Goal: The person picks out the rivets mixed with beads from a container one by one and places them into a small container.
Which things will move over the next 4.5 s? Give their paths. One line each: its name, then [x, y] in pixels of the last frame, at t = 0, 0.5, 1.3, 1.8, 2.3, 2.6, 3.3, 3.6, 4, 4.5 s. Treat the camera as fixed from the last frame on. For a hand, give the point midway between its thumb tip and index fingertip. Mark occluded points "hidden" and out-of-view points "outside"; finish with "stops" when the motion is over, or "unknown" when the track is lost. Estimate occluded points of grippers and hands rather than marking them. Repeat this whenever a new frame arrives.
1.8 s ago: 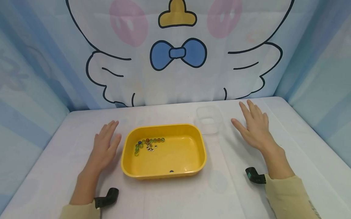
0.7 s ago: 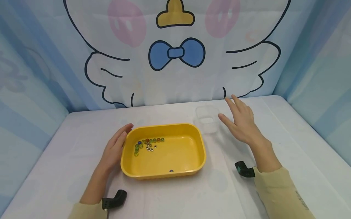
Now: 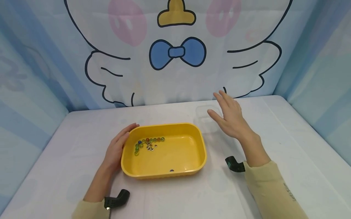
right hand: [212, 103] [203, 100] [191, 98] [189, 96] [184, 96] [176, 98] [156, 112] [152, 119] [150, 127] [146, 136]

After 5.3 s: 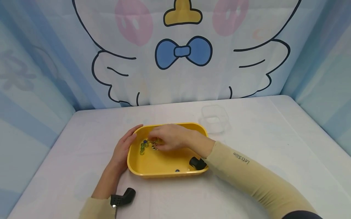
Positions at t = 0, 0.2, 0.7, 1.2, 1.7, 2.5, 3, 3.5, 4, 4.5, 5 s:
small silver rivet: hidden hidden hidden hidden hidden [155, 144] [154, 142] [154, 141] [154, 142] [154, 141] [157, 135]
right hand: [154, 145] [156, 146] [157, 149] [158, 151] [158, 149] [159, 145] [158, 144] [158, 143] [158, 143] [158, 142] [159, 134]

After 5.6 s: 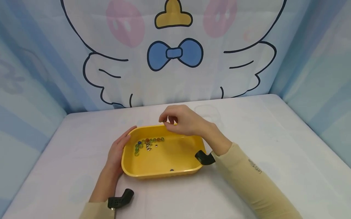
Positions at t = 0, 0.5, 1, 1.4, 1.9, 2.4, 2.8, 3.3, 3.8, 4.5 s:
small silver rivet: [162, 123] [176, 119] [189, 118] [195, 116] [199, 115] [202, 114] [203, 113] hidden hidden hidden
right hand: [164, 124] [178, 120] [191, 119] [198, 117] [202, 117] [204, 115] [205, 114] [205, 114] [203, 113] [194, 106]

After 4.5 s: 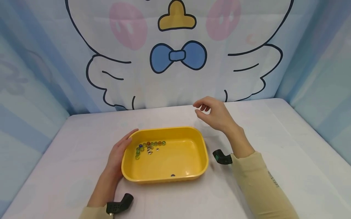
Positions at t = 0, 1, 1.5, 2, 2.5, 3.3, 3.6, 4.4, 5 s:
right hand: [197, 109] [188, 106] [180, 107] [172, 110] [162, 115] [153, 131] [152, 136] [154, 146] [155, 149]

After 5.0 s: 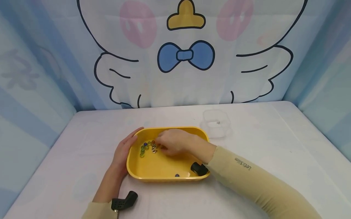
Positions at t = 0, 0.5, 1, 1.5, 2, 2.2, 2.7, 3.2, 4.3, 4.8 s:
small silver rivet: hidden hidden hidden [160, 146] [159, 142] [160, 141] [162, 138] [164, 133] [174, 121] [186, 114]
right hand: [160, 148] [161, 151] [161, 151] [161, 149] [162, 143] [162, 142] [164, 139] [165, 135] [176, 122] [187, 116]

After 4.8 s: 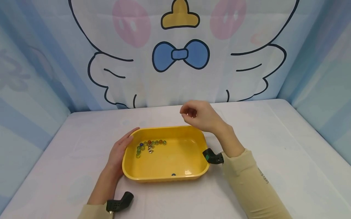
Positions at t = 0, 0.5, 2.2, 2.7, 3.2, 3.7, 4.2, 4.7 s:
small silver rivet: [182, 114] [190, 111] [208, 112] [206, 111] hidden hidden hidden hidden
right hand: [183, 116] [193, 113] [210, 113] [208, 112] [205, 110] [199, 111] [190, 112] [177, 118]

